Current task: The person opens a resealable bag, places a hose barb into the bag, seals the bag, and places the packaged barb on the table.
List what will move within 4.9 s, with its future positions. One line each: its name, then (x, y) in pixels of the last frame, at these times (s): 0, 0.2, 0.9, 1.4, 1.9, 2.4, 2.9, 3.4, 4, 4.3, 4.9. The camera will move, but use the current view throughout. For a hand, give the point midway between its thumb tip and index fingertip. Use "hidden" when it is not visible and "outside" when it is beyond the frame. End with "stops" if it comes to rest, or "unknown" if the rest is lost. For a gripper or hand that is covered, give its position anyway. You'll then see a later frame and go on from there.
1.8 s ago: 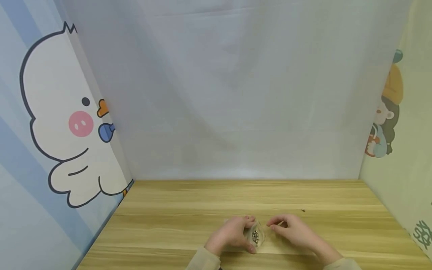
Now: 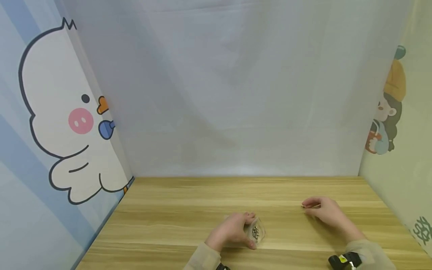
small metal hose barb: (304, 207) (303, 206) (303, 206) (303, 206) (302, 206) (302, 206) (299, 210) (286, 217) (265, 229) (261, 233) hidden
right hand: (296, 203) (296, 202) (295, 202) (295, 203) (295, 202) (296, 202) (292, 205) (280, 212) (260, 225) (257, 229) (254, 236)

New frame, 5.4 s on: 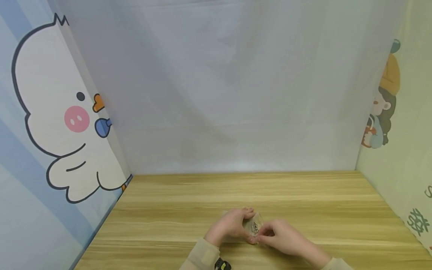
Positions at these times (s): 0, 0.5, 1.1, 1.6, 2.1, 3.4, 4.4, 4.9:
clear resealable plastic bag: (253, 227) (248, 233) (252, 242) (255, 227) (257, 218) (265, 211) (263, 221) (265, 227)
left hand: (251, 221) (247, 215) (249, 213) (250, 203) (248, 195) (249, 189) (259, 202) (262, 207)
right hand: (250, 234) (258, 229) (263, 223) (265, 204) (267, 199) (272, 193) (265, 203) (263, 207)

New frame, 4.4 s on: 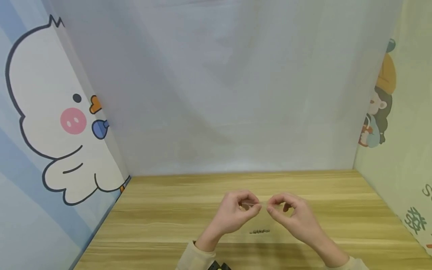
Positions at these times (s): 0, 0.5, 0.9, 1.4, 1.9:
left hand: (257, 202) (260, 207) (254, 204) (247, 204) (245, 204)
right hand: (262, 203) (261, 207) (265, 207) (267, 211) (262, 204)

